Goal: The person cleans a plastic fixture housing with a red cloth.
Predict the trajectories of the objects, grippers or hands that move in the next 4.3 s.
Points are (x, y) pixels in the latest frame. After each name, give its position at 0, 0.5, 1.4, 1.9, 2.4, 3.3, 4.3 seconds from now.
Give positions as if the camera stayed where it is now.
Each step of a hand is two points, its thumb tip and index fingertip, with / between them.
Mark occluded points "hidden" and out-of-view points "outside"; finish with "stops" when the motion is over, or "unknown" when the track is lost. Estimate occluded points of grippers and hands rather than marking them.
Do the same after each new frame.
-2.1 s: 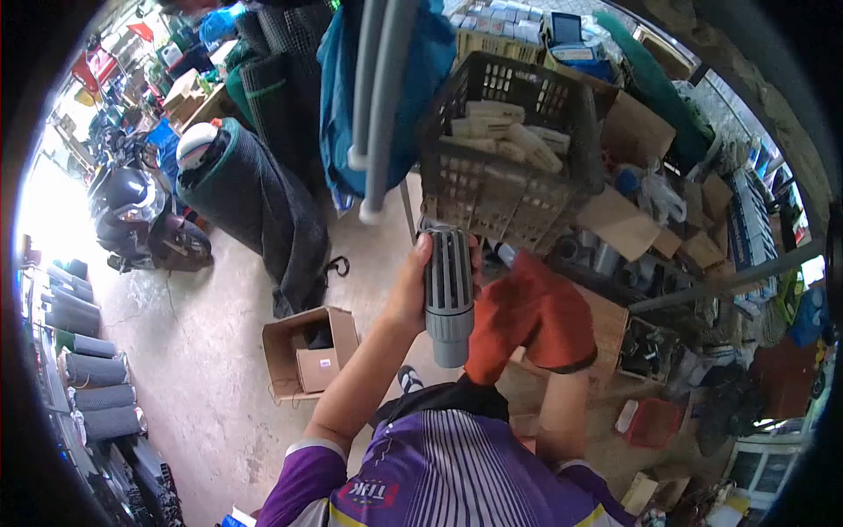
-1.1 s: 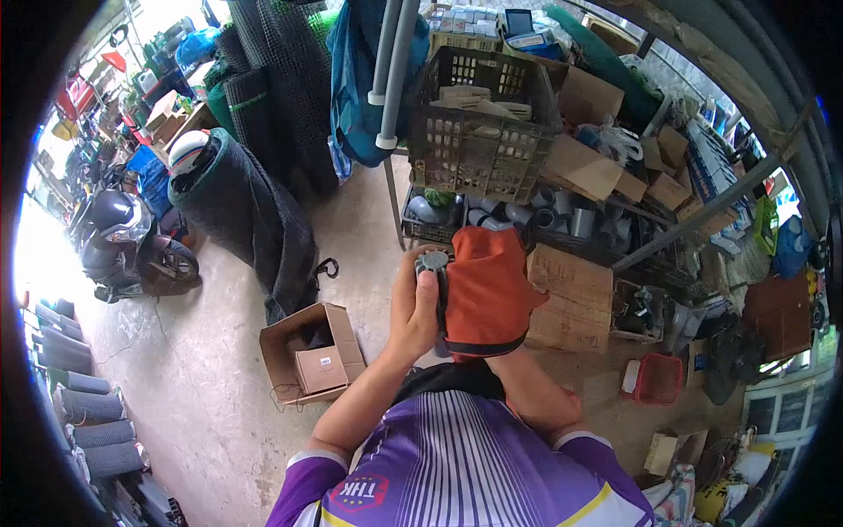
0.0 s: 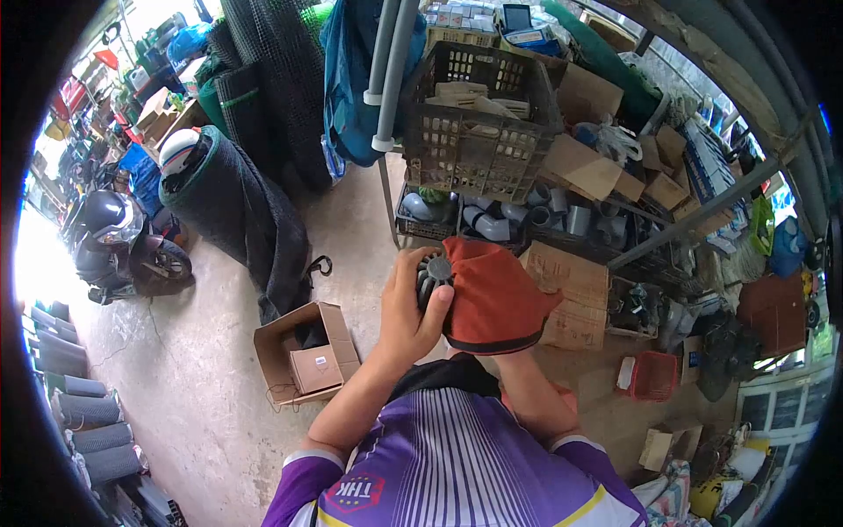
gray slotted plastic fixture housing: (435, 277) (423, 273) (398, 264) (390, 254) (394, 255) (392, 264) (414, 296)
red cloth with dark trim: (494, 298) (491, 303) (470, 297) (458, 308) (459, 293) (458, 309) (491, 318)
left hand: (449, 284)/(431, 252) (440, 280)/(420, 246) (395, 271)/(390, 240) (394, 257)/(381, 229) (388, 256)/(387, 235) (379, 262)/(382, 238) (412, 300)/(410, 262)
right hand: (447, 301)/(454, 257) (443, 298)/(446, 261) (419, 296)/(414, 268) (415, 299)/(408, 277) (415, 299)/(409, 264) (412, 307)/(403, 281) (440, 307)/(440, 273)

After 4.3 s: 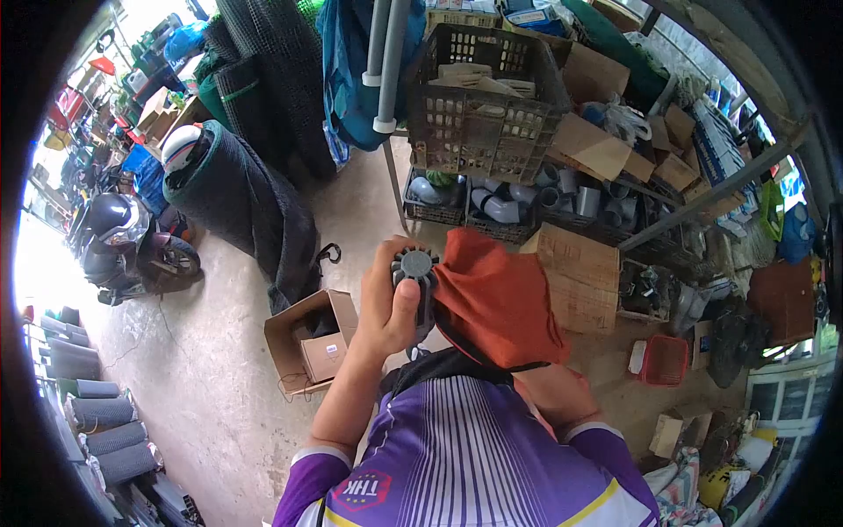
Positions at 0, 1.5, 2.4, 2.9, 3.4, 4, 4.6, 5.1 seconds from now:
gray slotted plastic fixture housing: (419, 279) (405, 252) (372, 261) (378, 272) (377, 276) (370, 270) (375, 265) (380, 266)
red cloth with dark trim: (501, 302) (478, 293) (447, 299) (462, 296) (455, 308) (449, 303) (451, 300) (459, 290)
left hand: (416, 284)/(415, 245) (387, 256)/(408, 211) (387, 267)/(377, 230) (397, 284)/(387, 240) (353, 267)/(385, 238) (336, 249)/(376, 228) (388, 287)/(375, 229) (378, 274)/(387, 233)
right hand: (447, 291)/(447, 255) (427, 287)/(420, 254) (393, 300)/(386, 279) (411, 306)/(405, 264) (400, 309)/(394, 289) (405, 312)/(381, 285) (399, 305)/(393, 286) (408, 298)/(401, 266)

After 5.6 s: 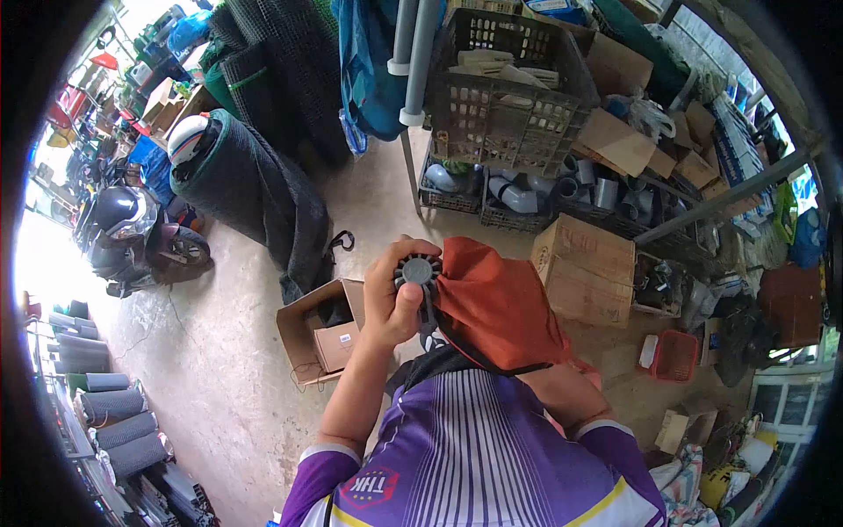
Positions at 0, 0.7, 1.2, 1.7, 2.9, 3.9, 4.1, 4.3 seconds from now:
gray slotted plastic fixture housing: (423, 286) (424, 292) (420, 292) (421, 301) (420, 307) (409, 288) (412, 295) (411, 302)
red cloth with dark trim: (499, 306) (503, 304) (498, 308) (518, 307) (497, 326) (482, 317) (482, 307) (488, 305)
left hand: (418, 290)/(428, 248) (409, 280)/(432, 254) (403, 269)/(428, 256) (393, 274)/(434, 272) (389, 280)/(413, 268) (372, 246)/(419, 254) (380, 259)/(422, 269) (376, 260)/(416, 267)
right hand: (447, 314)/(442, 274) (453, 315)/(436, 288) (451, 317)/(437, 299) (466, 319)/(451, 291) (454, 335)/(439, 321) (438, 322)/(428, 299) (437, 317)/(428, 283) (440, 320)/(436, 281)

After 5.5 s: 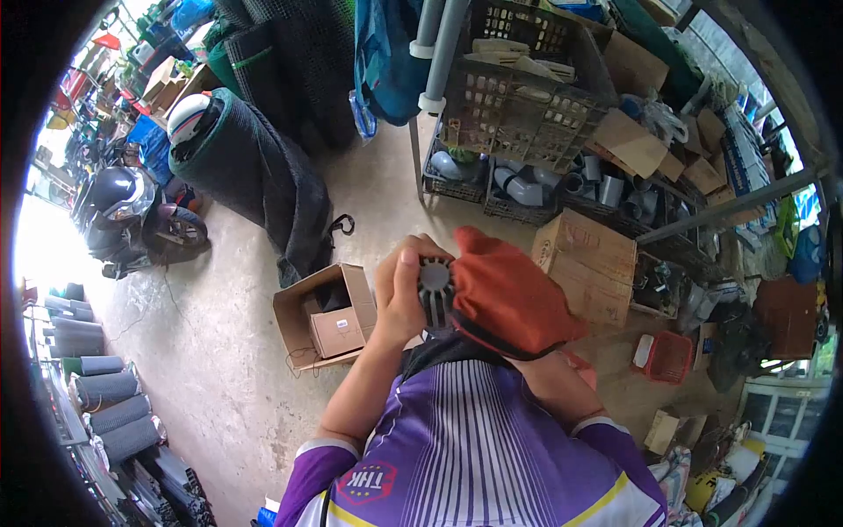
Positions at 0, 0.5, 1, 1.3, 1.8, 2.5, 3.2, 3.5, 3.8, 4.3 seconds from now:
gray slotted plastic fixture housing: (436, 292) (422, 283) (409, 282) (420, 292) (422, 300) (414, 297) (416, 302) (419, 301) (411, 292) (422, 270)
red cloth with dark trim: (511, 296) (504, 301) (493, 312) (496, 302) (514, 311) (497, 314) (500, 309) (502, 308) (493, 312) (490, 302)
left hand: (408, 250)/(441, 264) (387, 233)/(431, 250) (363, 230)/(410, 241) (390, 249)/(428, 262) (392, 253)/(423, 259) (381, 246)/(414, 262) (391, 254)/(417, 272) (396, 253)/(418, 271) (363, 238)/(408, 253) (391, 260)/(427, 230)
right hand: (454, 299)/(453, 284) (448, 310)/(439, 278) (448, 323)/(435, 295) (442, 310)/(434, 284) (464, 327)/(455, 297) (447, 321)/(438, 308) (444, 320)/(437, 299) (445, 318)/(437, 296) (444, 324)/(435, 298) (445, 306)/(444, 293)

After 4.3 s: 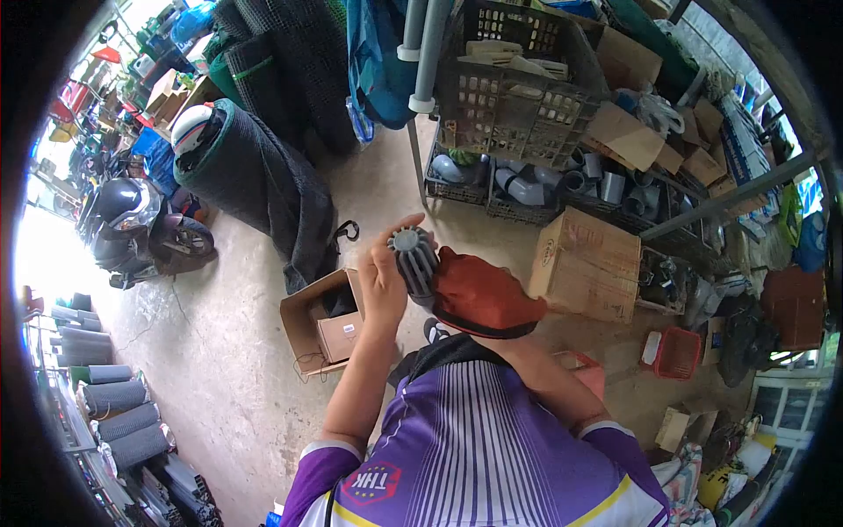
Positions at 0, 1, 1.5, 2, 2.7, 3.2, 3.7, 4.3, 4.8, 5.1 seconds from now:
gray slotted plastic fixture housing: (415, 263) (423, 277) (431, 281) (430, 281) (437, 291) (436, 297) (442, 303) (424, 296) (432, 297) (443, 293)
red cloth with dark trim: (483, 294) (496, 292) (511, 294) (501, 302) (520, 296) (519, 294) (523, 297) (504, 308) (506, 308) (514, 296)
left hand: (382, 252)/(420, 225) (398, 274)/(429, 247) (407, 273)/(441, 254) (396, 261)/(438, 255) (405, 279)/(443, 256) (411, 284)/(435, 258) (421, 283)/(444, 267) (394, 263)/(424, 262) (408, 264)/(433, 263) (434, 275)/(443, 263)
right hand: (440, 299)/(438, 286) (444, 306)/(433, 279) (459, 315)/(453, 269) (462, 324)/(454, 287) (461, 317)/(459, 282) (465, 311)/(457, 290) (462, 318)/(461, 288) (456, 318)/(450, 291) (461, 324)/(448, 293) (463, 318)/(459, 274)

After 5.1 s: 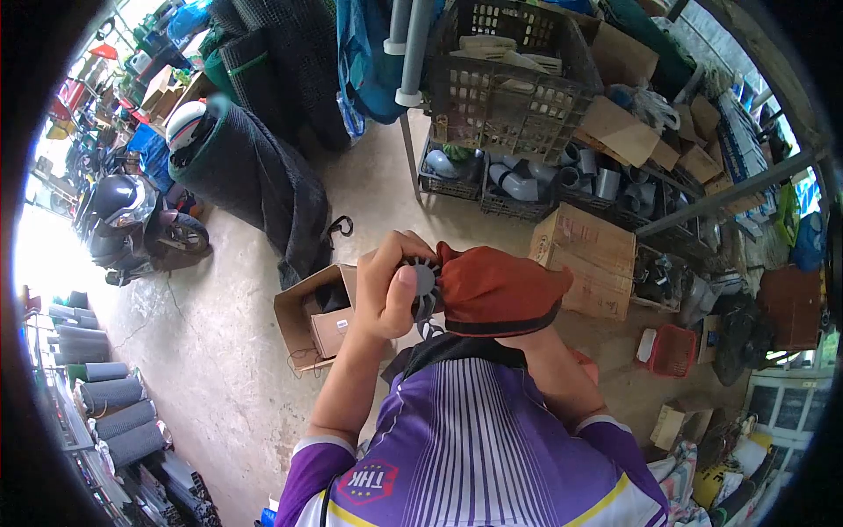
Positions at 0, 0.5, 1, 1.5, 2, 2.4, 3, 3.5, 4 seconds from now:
gray slotted plastic fixture housing: (424, 287) (425, 293) (419, 290) (418, 292) (424, 282) (432, 298) (420, 298) (426, 311) (431, 314)
red cloth with dark trim: (499, 291) (506, 283) (491, 298) (493, 300) (494, 275) (489, 270) (496, 292) (500, 299) (511, 301)
left hand: (413, 268)/(425, 257) (409, 269)/(427, 261) (400, 258)/(423, 263) (390, 254)/(418, 262) (382, 233)/(415, 239) (364, 255)/(413, 265) (369, 235)/(412, 253) (382, 251)/(422, 269) (379, 237)/(421, 269)
right hand: (446, 313)/(443, 268) (455, 298)/(460, 283) (447, 317)/(441, 287) (451, 314)/(441, 288) (483, 276)/(479, 258) (493, 253)/(479, 243) (454, 314)/(454, 280) (448, 310)/(447, 291) (464, 313)/(463, 291)

